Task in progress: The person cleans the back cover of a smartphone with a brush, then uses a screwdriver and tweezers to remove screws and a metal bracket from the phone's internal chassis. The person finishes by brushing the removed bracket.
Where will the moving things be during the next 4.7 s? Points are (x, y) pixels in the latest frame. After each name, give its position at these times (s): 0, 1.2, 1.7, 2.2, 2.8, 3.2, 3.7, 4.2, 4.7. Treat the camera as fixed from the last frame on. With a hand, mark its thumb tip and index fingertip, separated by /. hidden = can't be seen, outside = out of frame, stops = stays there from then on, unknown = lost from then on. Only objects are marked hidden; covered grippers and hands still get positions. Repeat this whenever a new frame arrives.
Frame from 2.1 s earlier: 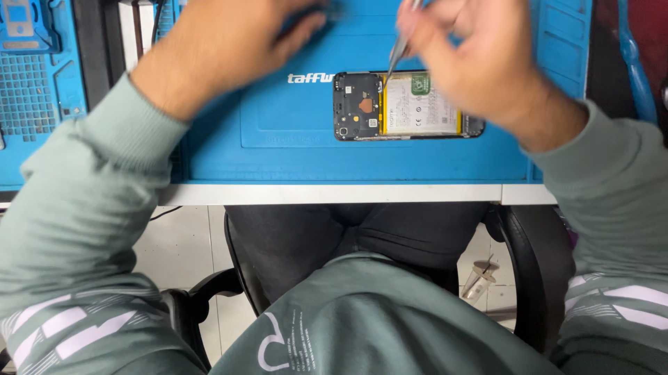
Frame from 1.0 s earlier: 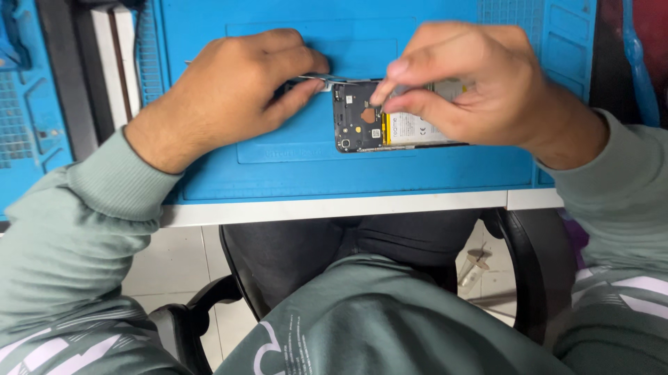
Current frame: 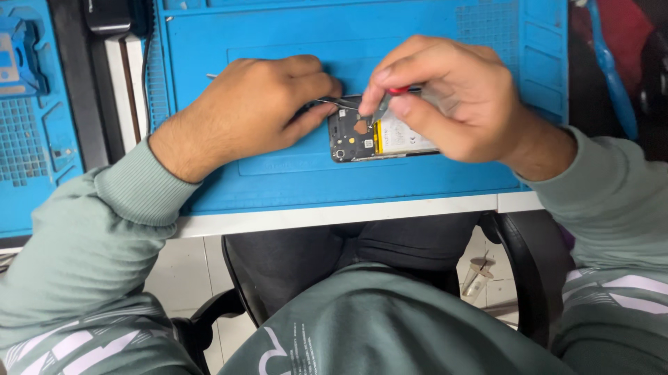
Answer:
metal tweezers: (297, 99) (295, 105) (296, 101) (297, 94) (293, 88) (290, 84) (288, 81) stops
left hand: (330, 112)/(332, 94) (326, 128)/(340, 115) (323, 124)/(342, 111) (317, 122)/(341, 107) (324, 118)/(342, 109) (320, 116)/(337, 109) stops
right hand: (384, 111)/(382, 84) (388, 115)/(392, 95) (390, 107)/(388, 89) (392, 102)/(387, 72) (385, 109)/(384, 83) (381, 104)/(387, 84) (373, 112)/(386, 54) (367, 119)/(380, 62) (365, 120)/(370, 67)

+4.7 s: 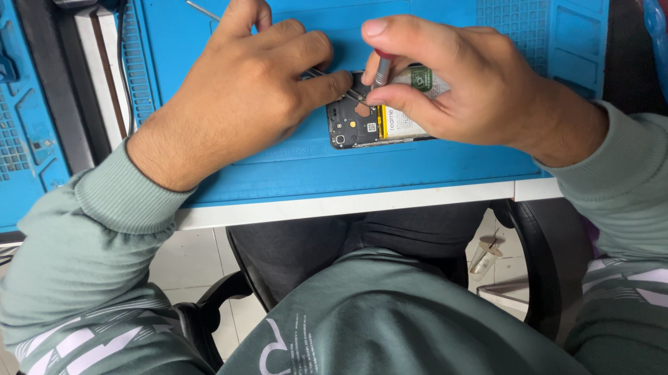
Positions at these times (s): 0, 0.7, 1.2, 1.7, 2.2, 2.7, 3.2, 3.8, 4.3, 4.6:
precision screwdriver with red cap: (381, 75) (392, 70) (393, 69) (389, 78) (381, 92) (389, 35) (389, 39) (388, 31) (388, 30) (387, 38)
metal tweezers: (283, 55) (285, 56) (284, 59) (281, 84) (288, 147) (298, 142) (288, 140) (284, 131) (283, 134) (286, 142)
left hand: (317, 92)/(336, 81) (324, 91)/(340, 83) (322, 95)/(338, 85) (335, 115)/(339, 97) (335, 145)/(337, 121) (329, 142)/(335, 96) (312, 147)/(328, 96) (316, 138)/(337, 92) (322, 139)/(334, 93) (325, 145)/(335, 98)
right hand: (369, 98)/(374, 38) (389, 83)/(408, 35) (389, 85)/(402, 33) (383, 91)/(396, 45) (374, 102)/(390, 63) (397, 24)/(402, 18) (395, 24)/(396, 18) (388, 34)/(394, 30) (384, 42)/(397, 30) (381, 53)/(403, 28)

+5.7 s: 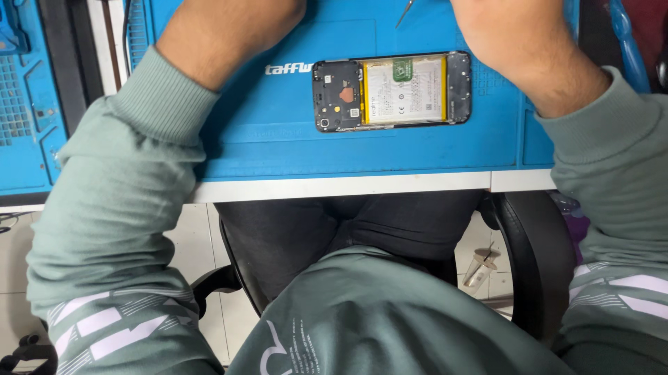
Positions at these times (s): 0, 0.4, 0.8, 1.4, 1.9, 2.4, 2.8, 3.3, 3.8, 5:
precision screwdriver with red cap: hidden (395, 31) (365, 52) (359, 65) (360, 70) (364, 74) (358, 77) (357, 79) (366, 57) hidden
metal tweezers: hidden hidden (272, 57) (257, 78) (265, 85) (264, 77) (260, 72) (257, 71) (255, 71) hidden

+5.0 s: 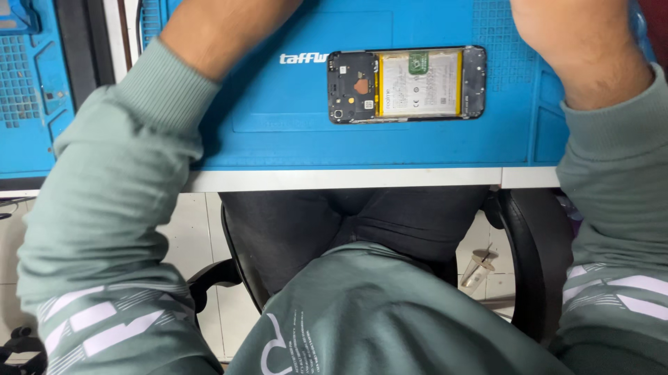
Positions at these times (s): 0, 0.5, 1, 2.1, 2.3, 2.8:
precision screwdriver with red cap: hidden hidden (400, 51) (392, 93) (393, 83) (388, 91)
metal tweezers: hidden hidden (316, 12) (279, 58) (275, 63) (290, 119)

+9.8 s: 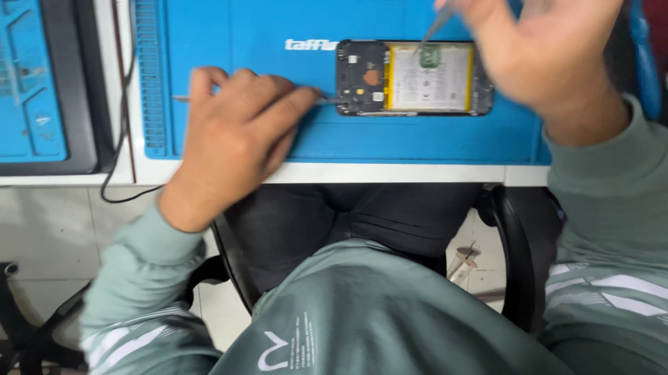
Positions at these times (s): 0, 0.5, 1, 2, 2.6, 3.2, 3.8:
precision screwdriver with red cap: hidden hidden (388, 29) (364, 88) (375, 77) (376, 83) (374, 96)
metal tweezers: (266, 100) hidden hidden (268, 103) (270, 107) (268, 108) (265, 117)

